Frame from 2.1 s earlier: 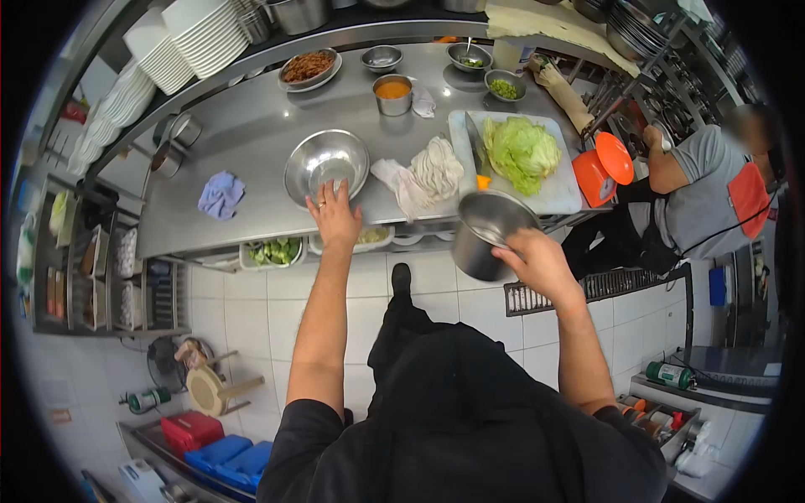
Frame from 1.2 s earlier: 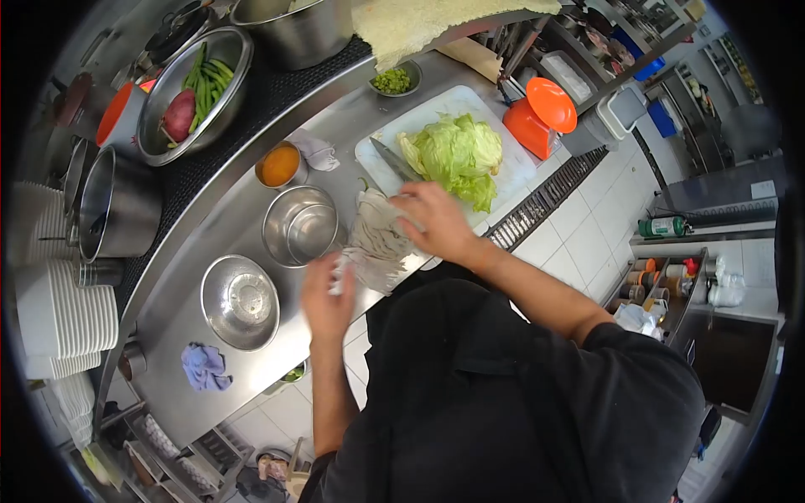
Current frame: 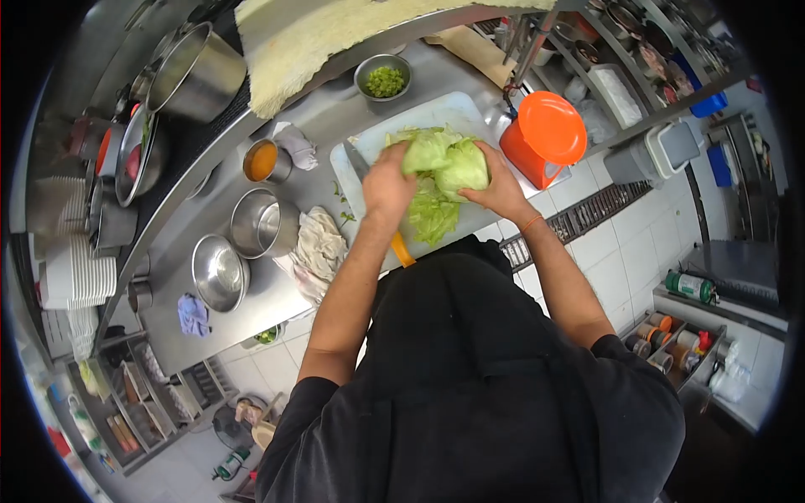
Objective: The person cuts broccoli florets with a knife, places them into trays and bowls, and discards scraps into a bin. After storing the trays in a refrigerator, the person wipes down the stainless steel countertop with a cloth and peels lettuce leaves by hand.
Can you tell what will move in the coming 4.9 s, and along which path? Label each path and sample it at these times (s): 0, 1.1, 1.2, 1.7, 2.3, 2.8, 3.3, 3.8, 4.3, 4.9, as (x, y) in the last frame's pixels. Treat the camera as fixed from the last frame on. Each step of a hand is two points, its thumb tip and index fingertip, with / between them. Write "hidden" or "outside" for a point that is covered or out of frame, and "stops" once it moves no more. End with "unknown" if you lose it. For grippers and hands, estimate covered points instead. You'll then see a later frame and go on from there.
head of lettuce: (453, 165) (491, 131) (494, 126) (468, 149) (464, 163) (470, 159) stops
cupped outer lettuce leaves: hidden (348, 161) (347, 161) (351, 175) (343, 186) (319, 214) (345, 214) (342, 211) (333, 212) (337, 216)
pile of loose lettuce leaves: (433, 214) (433, 214) (433, 214) (433, 214) (433, 214) (414, 213) stops
left hand: (411, 171)/(406, 141) (325, 169)/(327, 159) (321, 170)/(323, 160) (314, 185)/(328, 171) (304, 198)/(318, 183) (308, 228)/(284, 207) (353, 241)/(325, 212) (349, 230)/(318, 208) (362, 226)/(334, 200) (319, 299)/(300, 287)
right hand: (466, 191)/(478, 141) (514, 132)/(497, 121) (521, 124)/(498, 116) (466, 160)/(481, 124) (461, 180)/(466, 145) (403, 202)/(406, 176) (405, 203)/(408, 177) (391, 162)/(384, 153) unknown

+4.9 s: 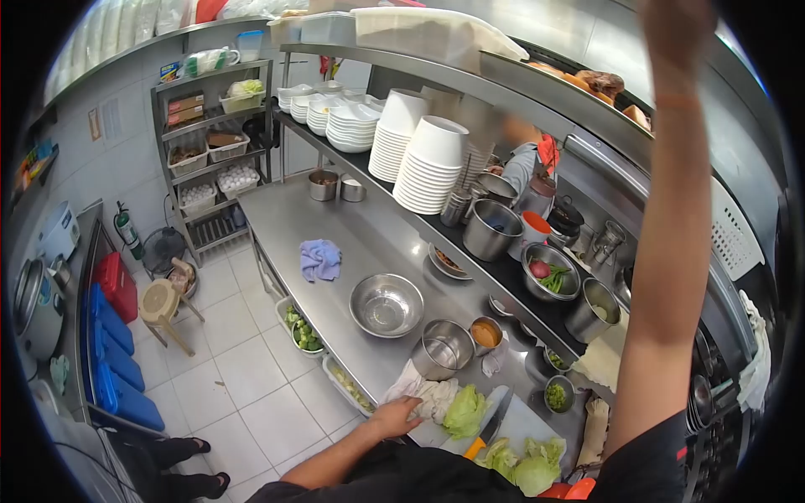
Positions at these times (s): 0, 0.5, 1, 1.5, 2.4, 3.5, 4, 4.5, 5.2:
left hand: (421, 420)/(420, 400) (402, 420)/(397, 402) (441, 430)/(443, 416) (487, 468)/(478, 457) (504, 446)/(518, 439) (501, 461)/(521, 457) (492, 464)/(506, 462) (498, 464)/(506, 458) (485, 477)/(495, 473)

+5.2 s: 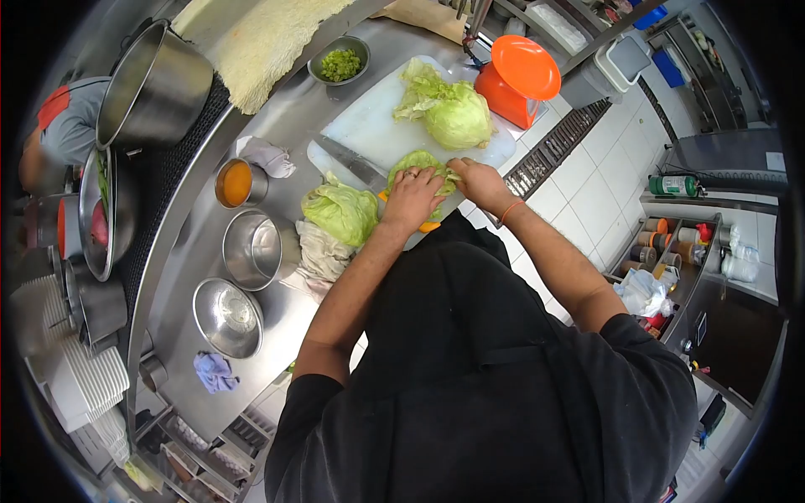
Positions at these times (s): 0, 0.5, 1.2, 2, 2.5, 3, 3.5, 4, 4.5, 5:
head of lettuce: (457, 118) (457, 118) (474, 98) (481, 162) (471, 174) (475, 162) (518, 161) (625, 153) (673, 135) (665, 79)
pile of loose lettuce leaves: (421, 179) (420, 170) (408, 169) (408, 169) (408, 169) (408, 169) (408, 169) (408, 169) (408, 169) hidden
bunch of wilted lettuce scraps: hidden (484, 157) (541, 140) (529, 134) (493, 130) (490, 129) (525, 123) (654, 106) (689, 109) (665, 88)
left hand: (442, 197)/(439, 182) (443, 172)/(435, 165) (499, 112)/(449, 101) (493, 191)/(459, 166) (488, 202)/(444, 177) (489, 187)/(450, 166) (512, 192)/(496, 147) (625, 170)/(617, 129) (677, 145)/(666, 112) (667, 78)/(657, 64)
right hand: (459, 182)/(454, 168) (491, 166)/(489, 162) (552, 145)/(540, 141) (528, 129)/(525, 132) (500, 130)/(492, 120) (492, 138)/(484, 128) (525, 135)/(512, 120) (658, 103)/(654, 97) (692, 102)/(688, 99) (671, 88)/(666, 86)

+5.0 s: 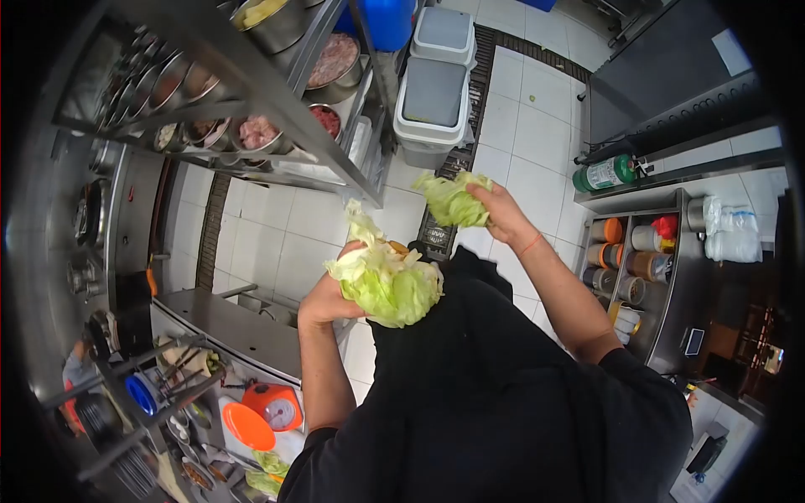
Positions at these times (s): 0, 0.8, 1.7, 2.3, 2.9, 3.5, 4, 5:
head of lettuce: (390, 283) (429, 185) (469, 78) (493, 51) (487, 129) (470, 158) (472, 116) (471, 66)
bunch of wilted lettuce scraps: (454, 199) (432, 113) (442, 43) hidden hidden hidden hidden hidden
pale lettuce stem piece: hidden hidden hidden hidden hidden hidden (433, 86) (450, 24)
left hand: (374, 311)/(373, 239) (390, 169)/(380, 193) (424, 64)/(424, 83) (469, 40)/(448, 63) (469, 165)/(433, 163) (491, 149)/(429, 162) (488, 107)/(426, 119) (470, 75)/(445, 81)
right hand: (469, 185)/(461, 179) (431, 104)/(430, 108) (442, 33)/(439, 36) (461, 1)/(452, 10) (480, 109)/(459, 115) (471, 134)/(446, 123) (451, 78)/(453, 90) (447, 12)/(444, 28)

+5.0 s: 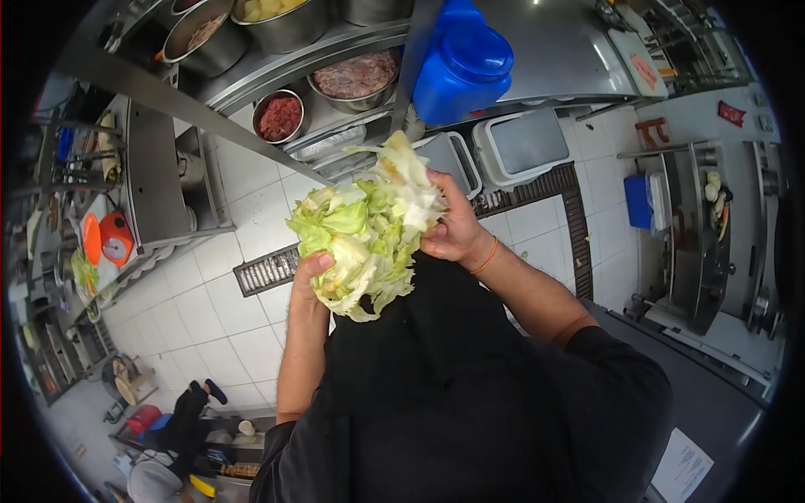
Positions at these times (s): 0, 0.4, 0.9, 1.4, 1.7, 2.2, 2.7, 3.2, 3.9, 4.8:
head of lettuce: (355, 244) (384, 228) (457, 195) (446, 179) (440, 182) (416, 183) (414, 184) (394, 180) (363, 170) (373, 180)
pale lettuce stem piece: (409, 185) (535, 135) (514, 151) hidden hidden hidden hidden hidden hidden hidden
left hand: (326, 256)/(348, 218) (365, 234)/(375, 201) (459, 224)/(433, 153) (456, 195)/(433, 143) (452, 190)/(422, 144) (418, 185)/(391, 158) (407, 171)/(398, 165) (362, 168)/(381, 154) (325, 186)/(345, 160) (347, 182)/(359, 167)
right hand: (430, 169)/(393, 183) (553, 138)/(532, 130) (518, 144)/(510, 145) (492, 138)/(484, 116) (476, 106)/(470, 99) (441, 164)/(442, 162) (443, 195)/(436, 180) (480, 98)/(468, 108) (385, 216)/(385, 183) (392, 159)/(391, 147)

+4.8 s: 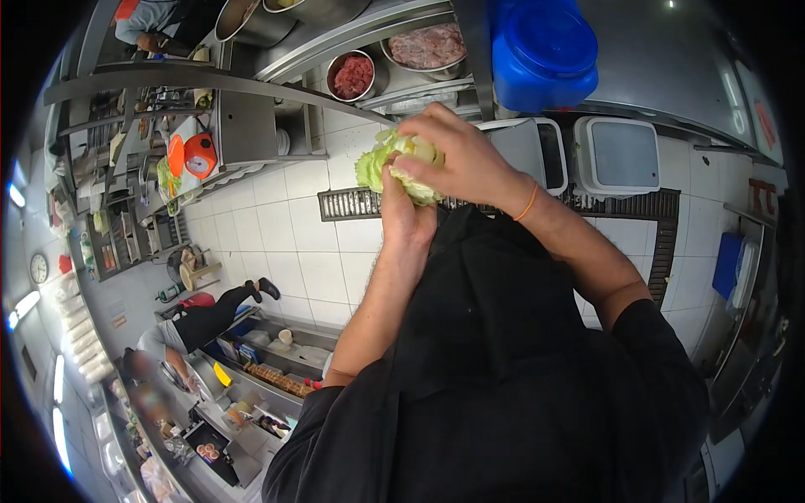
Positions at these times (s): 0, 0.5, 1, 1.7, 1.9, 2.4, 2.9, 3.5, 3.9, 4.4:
head of lettuce: (402, 166) (423, 165) (407, 176) (442, 201) (450, 202) (483, 185) (472, 186) (461, 196) (469, 203) (471, 205)
small torn lettuce scrap: hidden (484, 124) (562, 158) (603, 149) hidden hidden hidden hidden hidden hidden
gray swing bin lid: (623, 153) (623, 153) (623, 153) (642, 154) (663, 153) stops
left hand: (385, 160)/(404, 145) (383, 164)/(409, 145) (365, 186)/(396, 155) (412, 223)/(423, 185) (424, 227)/(427, 183) (478, 209)/(463, 151) (462, 211)/(451, 159) (432, 215)/(433, 174) (426, 221)/(435, 171) (434, 223)/(437, 172)
right hand: (408, 155)/(414, 140) (473, 95)/(466, 96) (582, 126)/(571, 122) (604, 145)/(604, 152) (589, 138)/(586, 140) (528, 185)/(535, 174) (510, 173)/(519, 167) (506, 180)/(511, 183) (517, 181)/(520, 192) (523, 190)/(525, 200)

